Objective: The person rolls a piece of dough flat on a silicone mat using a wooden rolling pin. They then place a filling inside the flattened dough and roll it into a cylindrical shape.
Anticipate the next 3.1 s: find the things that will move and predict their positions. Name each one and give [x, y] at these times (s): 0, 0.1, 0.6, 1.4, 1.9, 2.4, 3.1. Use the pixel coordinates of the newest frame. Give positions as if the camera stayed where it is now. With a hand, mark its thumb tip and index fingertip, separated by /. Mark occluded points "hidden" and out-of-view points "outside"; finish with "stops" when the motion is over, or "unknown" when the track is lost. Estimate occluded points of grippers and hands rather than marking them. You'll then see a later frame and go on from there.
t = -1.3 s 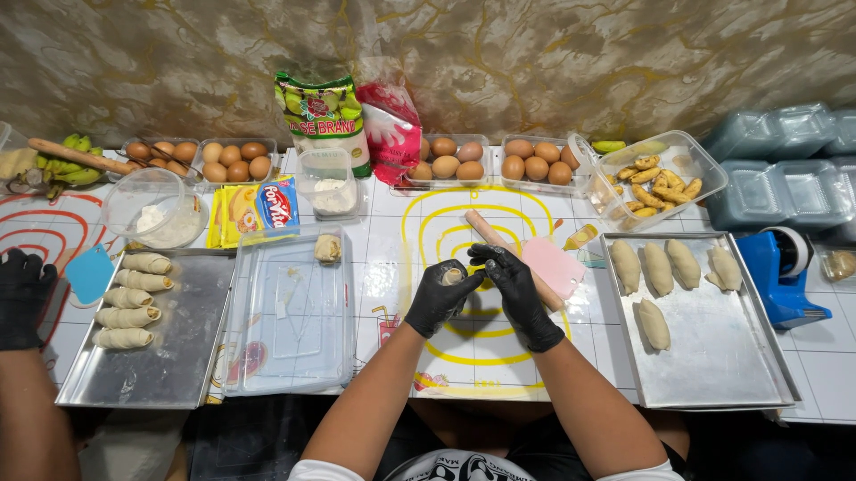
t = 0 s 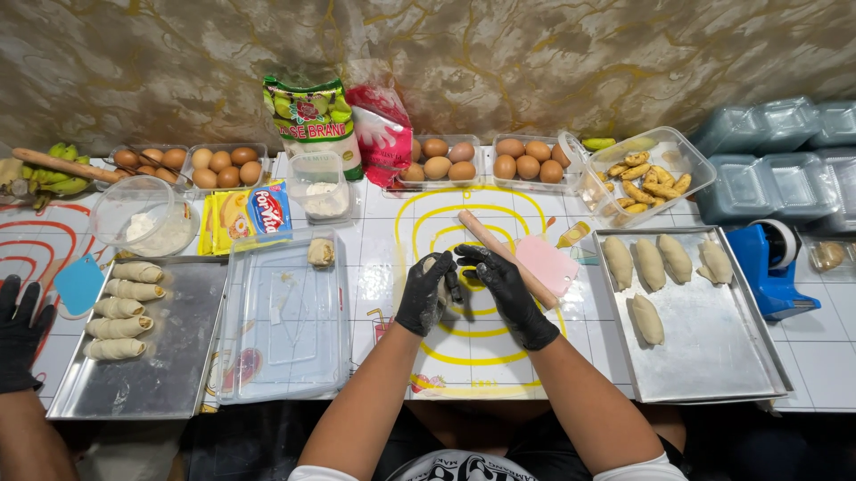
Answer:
filled dough roll: [443, 285] [439, 285] [448, 273] [452, 254] [465, 257] [712, 284] [676, 323]
left hand: [451, 249]/[453, 270] [447, 251]/[446, 277] [425, 242]/[446, 258] [451, 254]/[449, 238] [464, 262]/[454, 244] [457, 266]/[463, 256] [473, 280]/[475, 268]
right hand: [478, 253]/[458, 229] [478, 249]/[458, 228] [467, 268]/[465, 246] [452, 276]/[462, 243] [460, 273]/[462, 253] [720, 293]/[721, 281] [693, 306]/[703, 308]

